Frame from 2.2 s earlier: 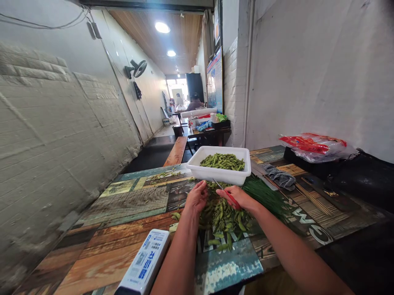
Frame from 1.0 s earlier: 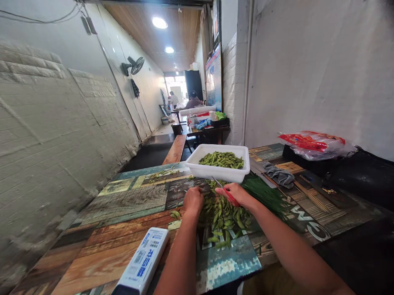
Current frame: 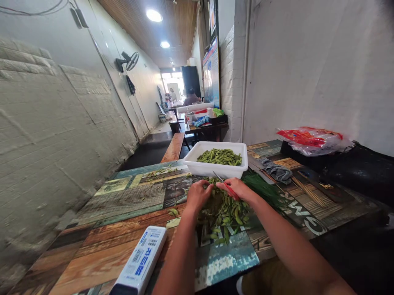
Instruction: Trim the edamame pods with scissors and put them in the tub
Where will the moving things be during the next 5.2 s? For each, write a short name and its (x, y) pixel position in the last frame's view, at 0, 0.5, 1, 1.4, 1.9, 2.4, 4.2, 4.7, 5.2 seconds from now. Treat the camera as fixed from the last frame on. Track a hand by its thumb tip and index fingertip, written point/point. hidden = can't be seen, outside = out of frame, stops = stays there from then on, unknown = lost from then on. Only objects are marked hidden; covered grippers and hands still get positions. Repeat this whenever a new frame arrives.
red-handled scissors: (227, 187) (225, 187) (226, 188) (226, 189) (226, 189) (224, 189) (226, 195) hidden hidden
handful of green edamame pods: (207, 187) (207, 185) (208, 185) (208, 186) (202, 184) (202, 183) hidden hidden (216, 184)
left hand: (213, 188)/(210, 187) (214, 180)/(214, 183) (215, 183)/(213, 186) (216, 183)/(213, 188) (211, 180)/(206, 182) (209, 179)/(207, 178) (207, 189)/(210, 187) unknown
right hand: (215, 183)/(226, 193) (213, 184)/(226, 193) (213, 185)/(224, 195) (214, 185)/(223, 196) (213, 186)/(225, 194) (212, 186)/(224, 194) (224, 191)/(224, 193) unknown

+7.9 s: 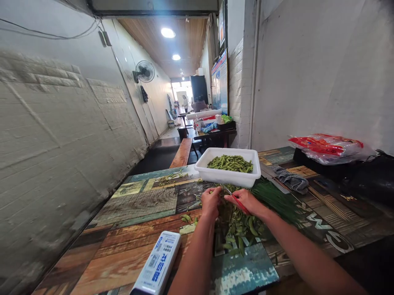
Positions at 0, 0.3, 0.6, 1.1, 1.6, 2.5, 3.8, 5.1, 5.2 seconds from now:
left hand: (222, 184)/(217, 190) (224, 185)/(222, 189) (224, 185)/(225, 189) (225, 188)/(227, 193) (227, 188)/(228, 194) (226, 186)/(224, 193) (216, 181)/(217, 191) (226, 192)/(226, 200) (226, 192)/(224, 200)
right hand: (224, 195)/(238, 204) (225, 193)/(237, 202) (224, 194)/(236, 202) (224, 197)/(237, 203) (225, 196)/(237, 203) (225, 196)/(239, 202) (232, 201)/(234, 205) (223, 199)/(239, 205) (222, 201)/(238, 207)

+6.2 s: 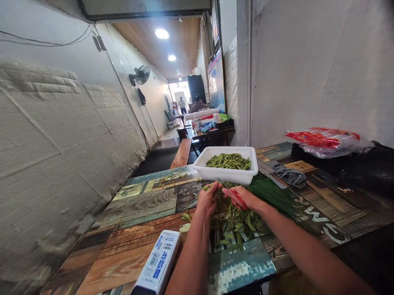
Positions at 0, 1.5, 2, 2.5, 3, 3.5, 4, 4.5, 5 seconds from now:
left hand: (220, 181)/(215, 186) (220, 186)/(218, 191) (223, 188)/(221, 193) (216, 182)/(213, 190) (218, 183)/(217, 187) unknown
right hand: (222, 189)/(227, 199) (222, 196)/(236, 201) (222, 197)/(237, 201) (222, 192)/(236, 199) (222, 188)/(226, 200) (222, 191)/(230, 201) (223, 190)/(231, 199) (222, 194)/(236, 202) (221, 197)/(237, 202)

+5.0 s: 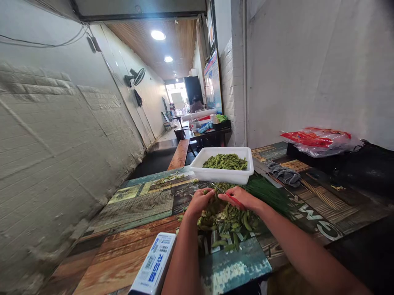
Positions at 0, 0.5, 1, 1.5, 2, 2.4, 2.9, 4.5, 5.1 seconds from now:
handful of green edamame pods: (207, 193) (206, 193) (205, 191) (206, 193) (207, 193) (208, 193) (208, 193) (207, 193) (177, 156)
left hand: (218, 189)/(215, 196) (214, 187)/(210, 195) (212, 184)/(210, 186) (214, 188)/(212, 191) (206, 201)/(202, 204) (213, 206)/(212, 206) (216, 194)/(216, 196) (215, 190)/(214, 190) (184, 148)/(179, 148)
right hand: (217, 197)/(233, 202) (217, 197)/(232, 203) (218, 192)/(224, 201) (216, 195)/(225, 205) (219, 193)/(230, 202) (218, 197)/(233, 203) (217, 198)/(234, 205) (218, 194)/(227, 204) (219, 191)/(231, 201)

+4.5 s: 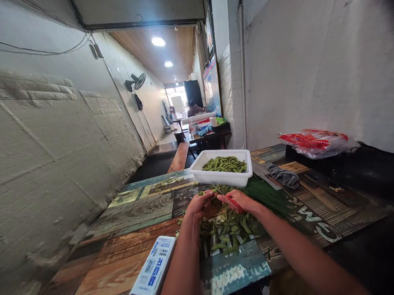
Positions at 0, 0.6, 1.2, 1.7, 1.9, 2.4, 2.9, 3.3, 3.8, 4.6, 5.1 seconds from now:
handful of green edamame pods: (206, 196) (177, 159) hidden hidden hidden hidden hidden hidden hidden hidden hidden
handful of green edamame pods: hidden hidden hidden (213, 200) (213, 198) (213, 200) (210, 195) (212, 198) (203, 198) (208, 195) (211, 196)
left hand: (215, 193)/(213, 192) (184, 151)/(179, 151) (210, 204)/(210, 201) (218, 196)/(216, 196) (218, 194)/(216, 195) (219, 197)/(218, 199) (213, 190)/(209, 190) (217, 192)/(215, 195) (202, 191)/(201, 192) (206, 199)/(212, 193) (220, 202)/(222, 201)
right hand: (217, 196)/(226, 207) (218, 194)/(230, 203) (221, 190)/(232, 200) (217, 202)/(230, 206) (217, 200)/(230, 204) (217, 205)/(232, 208) (217, 194)/(231, 203) (215, 199)/(229, 206) (220, 194)/(234, 202) (227, 197)/(237, 197) (229, 197)/(237, 197)

